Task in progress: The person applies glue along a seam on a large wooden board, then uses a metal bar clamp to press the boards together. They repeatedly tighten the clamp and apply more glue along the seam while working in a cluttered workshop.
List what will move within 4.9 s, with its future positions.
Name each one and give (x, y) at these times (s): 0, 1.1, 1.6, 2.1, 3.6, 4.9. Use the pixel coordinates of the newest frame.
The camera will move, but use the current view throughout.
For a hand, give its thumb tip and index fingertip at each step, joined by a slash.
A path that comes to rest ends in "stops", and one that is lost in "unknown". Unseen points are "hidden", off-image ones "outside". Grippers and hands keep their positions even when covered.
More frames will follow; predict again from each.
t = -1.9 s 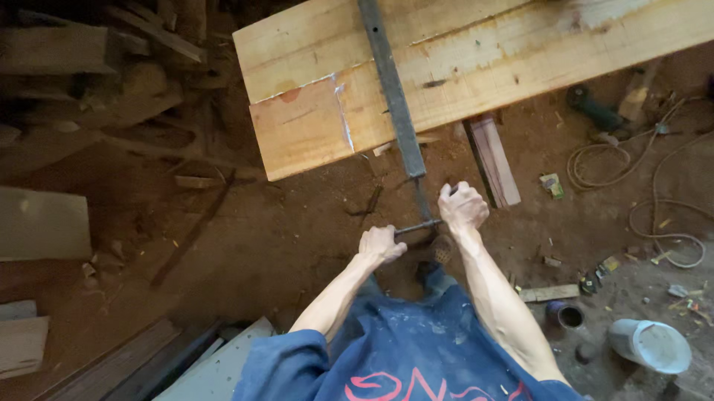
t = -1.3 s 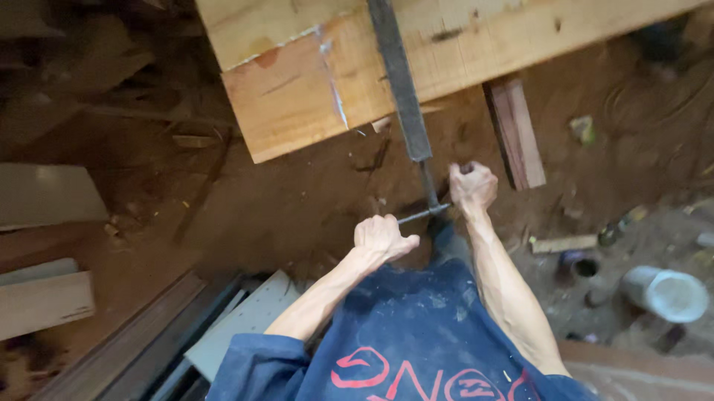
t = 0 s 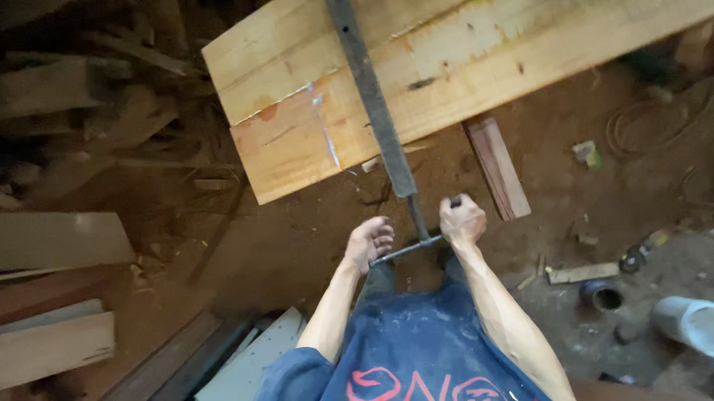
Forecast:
long metal bar clamp: (364, 76) (375, 107) (363, 81) (363, 76) (361, 74) (372, 97)
metal clamp handle rod: (411, 247) (435, 283) (412, 259) (429, 239) (413, 249) (458, 232)
left hand: (377, 219)/(387, 220) (415, 191)/(392, 190) (409, 158)/(376, 144) stops
right hand: (446, 197)/(453, 202) (417, 218)/(417, 223) (429, 215)/(429, 222) (473, 207)/(473, 209) (406, 245)/(409, 222) (452, 260)/(460, 235)

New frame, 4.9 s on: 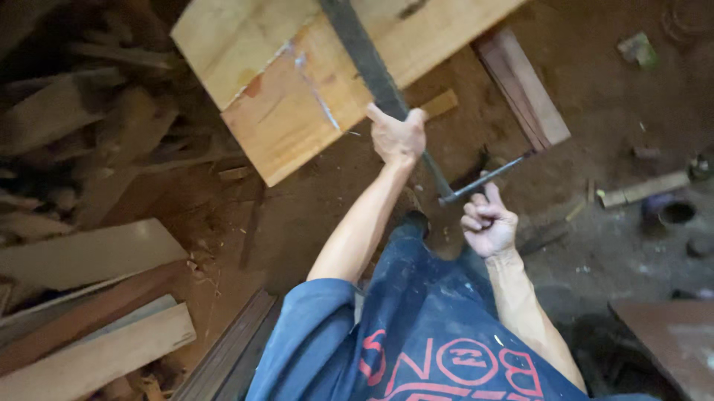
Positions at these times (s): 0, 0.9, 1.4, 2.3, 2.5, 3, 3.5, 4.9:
long metal bar clamp: (357, 45) (352, 32) (348, 31) (332, 13) outside outside (321, 14) (395, 127)
metal clamp handle rod: (485, 179) (420, 208) (511, 185) (424, 165) (422, 168) (435, 158) (416, 165) hidden
left hand: (417, 111)/(374, 105) (414, 112)/(371, 104) (412, 111)/(370, 106) (386, 77)/(338, 62) (387, 74)/(335, 56) (390, 68)/(339, 56) (391, 98)/(355, 60) (404, 134)/(394, 118)
right hand: (482, 211)/(488, 183) (409, 254)/(401, 228) (468, 214)/(472, 190) (415, 170)/(427, 154) (412, 169)/(425, 154) (423, 159)/(435, 143) (407, 168)/(419, 156) (468, 115)/(474, 104)

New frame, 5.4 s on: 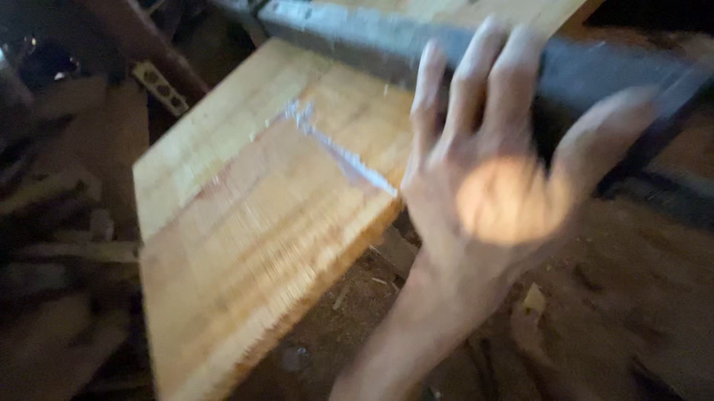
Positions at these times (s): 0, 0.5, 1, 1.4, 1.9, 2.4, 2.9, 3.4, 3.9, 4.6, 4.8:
long metal bar clamp: (385, 47) outside outside outside outside outside outside outside outside outside outside
small wooden block: hidden outside outside (627, 271) (489, 230) (490, 232) (588, 2) hidden hidden outside (608, 5)
left hand: (640, 143)/(552, 73) (522, 143)/(550, 14) (478, 135)/(583, 42) (525, 137)/(607, 43) (509, 136)/(637, 34) (526, 133)/(635, 47) (514, 127)/(604, 68) (525, 116)/(600, 54) (548, 161)/(598, 67) (520, 154)/(597, 68) (503, 152)/(587, 75)
right hand: (678, 287)/(692, 264) outside outside (625, 308)/(590, 292) (483, 280)/(463, 262) (523, 305)/(479, 279) outside outside unknown

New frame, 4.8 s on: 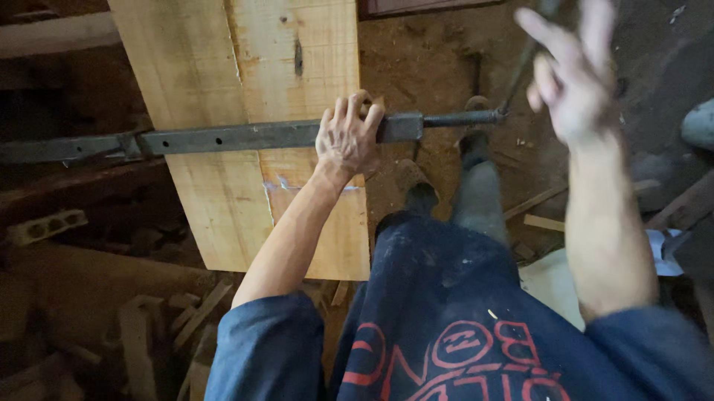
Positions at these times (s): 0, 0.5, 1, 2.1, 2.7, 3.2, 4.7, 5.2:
metal clamp handle rod: (524, 58) (506, 77) (493, 100) (509, 187) (521, 78) (512, 83) (505, 191) (515, 152)
left hand: (374, 148)/(377, 110) (373, 128)/(380, 108) (375, 129)/(381, 108) (374, 141)/(381, 113) (379, 131)/(386, 114) (380, 137)/(383, 116) (378, 126)/(382, 112) (385, 122)/(386, 110)
right hand: (576, 45)/outside (506, 52)/(511, 22) (495, 83)/(480, 81) (500, 235)/(496, 224) (557, 27)/(554, 30) outside (536, 205)/(545, 169) (583, 127)/(583, 113)

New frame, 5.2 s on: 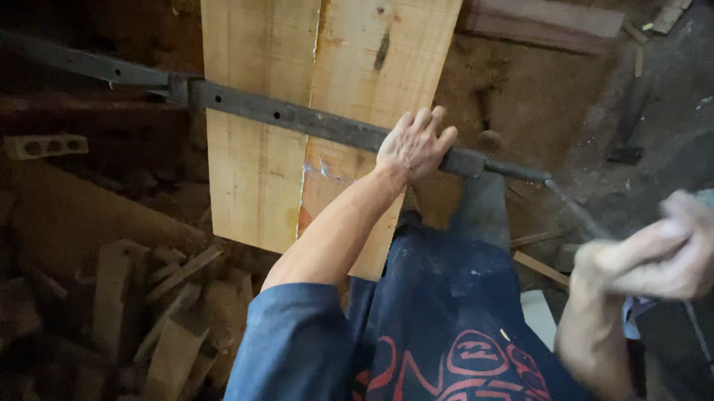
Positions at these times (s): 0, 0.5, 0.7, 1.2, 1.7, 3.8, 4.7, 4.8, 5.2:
metal clamp handle rod: (591, 223) (584, 126) (582, 137) (529, 201) (528, 204) (593, 116) (505, 229) (497, 245) (493, 273)
left hand: (440, 144)/(444, 133) (441, 145)/(444, 137) (440, 144)/(445, 134) (444, 149)/(452, 128) (431, 148)/(444, 127) (443, 142)/(446, 134) (441, 141)/(448, 128) (441, 140)/(450, 128) (438, 135)/(459, 115)
right hand: (672, 222)/(669, 207) outside (638, 21)/(631, 19) (569, 172)/(564, 159) (500, 228)/(500, 228) outside (549, 184)/(537, 181) (540, 204)/(522, 206) (500, 237)/(499, 237)

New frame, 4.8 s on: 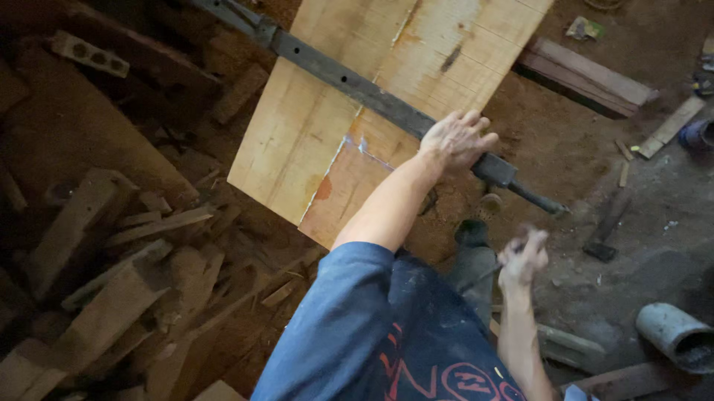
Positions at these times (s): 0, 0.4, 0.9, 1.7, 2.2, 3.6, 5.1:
long metal bar clamp: (364, 92) (371, 95) (380, 97) (385, 105) (376, 96) (370, 92) (369, 88)
metal clamp handle rod: (496, 267) (483, 298) (524, 261) (506, 235) (516, 238) (548, 247) (588, 225)
left hand: (477, 149)/(486, 141) (475, 145)/(497, 133) (465, 165)/(482, 141) (509, 181)/(515, 174) (513, 182)/(515, 174) (526, 182)/(522, 180) (527, 179)/(522, 178)
right hand: (547, 234)/(528, 236) (499, 264)/(496, 266) (510, 290)/(514, 277) (487, 255)/(493, 247) (497, 255)/(502, 243) (524, 285)/(547, 277) (592, 192)/(594, 193)

